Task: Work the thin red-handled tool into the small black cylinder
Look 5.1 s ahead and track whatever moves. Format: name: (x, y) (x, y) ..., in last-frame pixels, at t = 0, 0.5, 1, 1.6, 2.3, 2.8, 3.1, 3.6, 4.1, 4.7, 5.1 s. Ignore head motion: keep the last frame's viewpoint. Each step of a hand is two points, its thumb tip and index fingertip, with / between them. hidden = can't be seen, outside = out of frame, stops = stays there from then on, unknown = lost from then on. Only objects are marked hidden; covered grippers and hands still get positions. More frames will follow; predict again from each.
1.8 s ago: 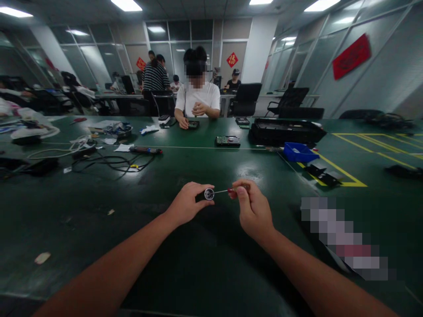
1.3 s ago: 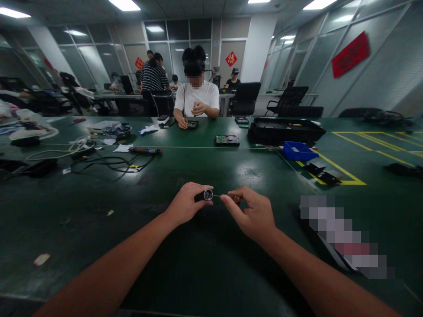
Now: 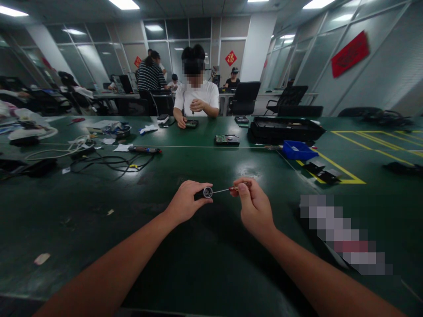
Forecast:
small black cylinder with silver rim: (204, 194) (204, 194) (204, 193) (203, 193) (202, 191) (203, 192) (203, 192) (203, 193) (207, 197) (209, 204) (204, 193)
thin red-handled screwdriver: (231, 189) (227, 191) (228, 195) (231, 186) (237, 181) (236, 198) (254, 207) (244, 205) (232, 201) (227, 196) (235, 186)
small round metal insert: (208, 192) (207, 192) (208, 192) (206, 192) (233, 212) (233, 212) (233, 212) (225, 205) (216, 197) (211, 194) (208, 192)
left hand: (212, 200)/(213, 186) (212, 200)/(213, 186) (212, 199)/(213, 186) (211, 199)/(212, 186) (209, 198)/(210, 184) (210, 199)/(211, 185) (210, 199)/(212, 185) (211, 199)/(212, 185) (215, 204)/(217, 192) (217, 210)/(221, 197) (212, 199)/(212, 185)
right hand: (240, 183)/(234, 183) (229, 190)/(228, 189) (225, 197)/(226, 198) (239, 179)/(232, 181) (238, 181)/(238, 179) (228, 199)/(228, 200) (227, 216)/(230, 206) (229, 211)/(226, 213) (219, 201)/(214, 199) (217, 200)/(220, 192) (231, 187)/(224, 180)

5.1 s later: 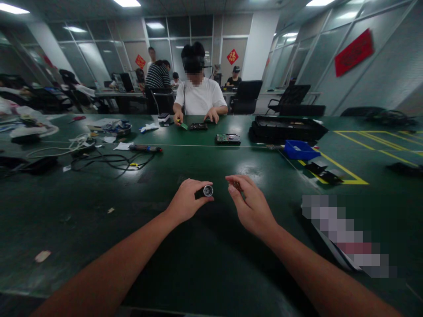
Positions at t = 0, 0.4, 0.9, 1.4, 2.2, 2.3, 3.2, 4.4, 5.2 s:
thin red-handled screwdriver: (236, 186) (230, 195) (227, 188) (227, 189) (230, 199) (230, 199) (231, 198) (232, 186) (240, 190)
small round metal insert: (208, 191) (205, 188) (206, 189) (207, 190) (208, 192) (208, 192) (208, 193) (207, 192) (231, 236)
right hand: (232, 186)/(225, 179) (231, 188)/(227, 186) (231, 189)/(228, 183) (227, 190)/(227, 188) (223, 194)/(241, 209) (223, 194)/(241, 209) (222, 194)/(238, 207) (241, 177)/(235, 181) (237, 193)/(229, 192)

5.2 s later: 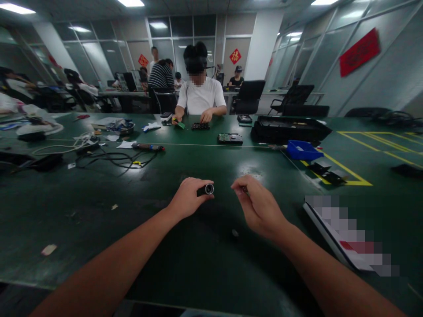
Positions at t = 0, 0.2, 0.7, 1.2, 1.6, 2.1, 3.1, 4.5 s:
small black cylinder with silver rim: (206, 189) (206, 190) (208, 191) (211, 195) (211, 199) (207, 191) stops
thin red-handled screwdriver: (243, 188) (237, 212) (234, 205) (231, 198) (227, 192) (245, 184) (229, 188) (232, 186)
small round metal insert: (235, 233) (235, 233) (232, 235) (218, 193) (215, 192) (211, 190) stops
left hand: (212, 196)/(214, 183) (213, 196)/(214, 184) (214, 198)/(216, 184) (219, 204)/(222, 191) (219, 206)/(222, 195) (215, 196)/(216, 183) (213, 194)/(214, 182) (214, 197)/(216, 184)
right hand: (240, 191)/(231, 190) (232, 213)/(226, 216) (233, 235)/(228, 235) (223, 196)/(217, 195) (219, 197)/(220, 191) (237, 181)/(231, 169) (231, 188)/(228, 183) (238, 182)/(234, 181)

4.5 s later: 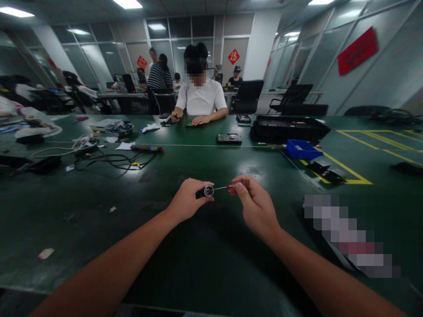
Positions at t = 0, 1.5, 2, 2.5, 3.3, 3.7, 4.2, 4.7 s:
thin red-handled screwdriver: (230, 187) (228, 194) (227, 191) (235, 184) (228, 195) (226, 195) (227, 190) (235, 185)
right hand: (237, 182)/(232, 182) (226, 199)/(223, 194) (229, 194)/(225, 188) (244, 176)/(240, 178) (223, 196)/(232, 201) (226, 196)/(220, 192) (232, 189)/(227, 181) (242, 176)/(239, 181)

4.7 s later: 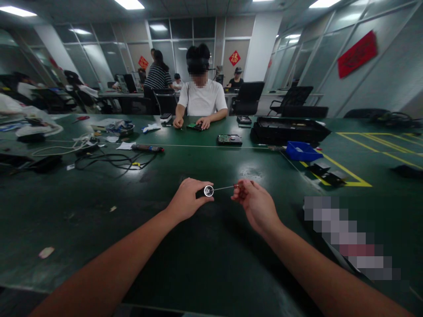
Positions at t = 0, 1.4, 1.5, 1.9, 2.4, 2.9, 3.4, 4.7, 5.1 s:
thin red-handled screwdriver: (235, 186) (229, 192) (228, 188) (237, 186) (233, 187) (228, 191) (231, 185) (227, 192) (229, 188)
right hand: (243, 177)/(239, 182) (233, 191)/(226, 187) (235, 187)/(229, 181) (248, 174)/(240, 180) (241, 181)/(236, 181) (231, 192)/(229, 191) (239, 179)/(233, 180) (228, 193)/(230, 194) (234, 184)/(230, 183)

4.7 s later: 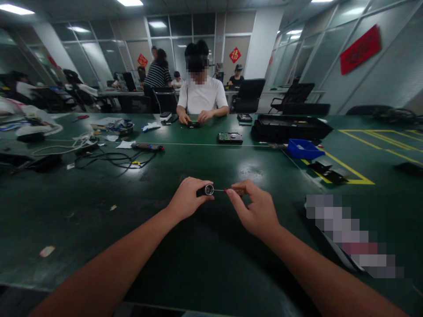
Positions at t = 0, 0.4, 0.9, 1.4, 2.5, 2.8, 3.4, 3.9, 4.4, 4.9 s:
thin red-handled screwdriver: (228, 191) (230, 186) (236, 183) (231, 185) (238, 184) (236, 184) (237, 186) (236, 182) (235, 178) (234, 174)
small round metal insert: (210, 189) (208, 190) (209, 189) (209, 189) (211, 192) (212, 192) (213, 194) (221, 196) (221, 196) (221, 189)
right hand: (229, 192)/(230, 192) (235, 182)/(231, 182) (245, 174)/(240, 177) (235, 181)/(233, 181) (245, 173)/(242, 178) (241, 178)/(237, 181) (242, 181)/(238, 182) (235, 184)/(238, 182) (226, 190)/(226, 186) (223, 189)/(223, 183)

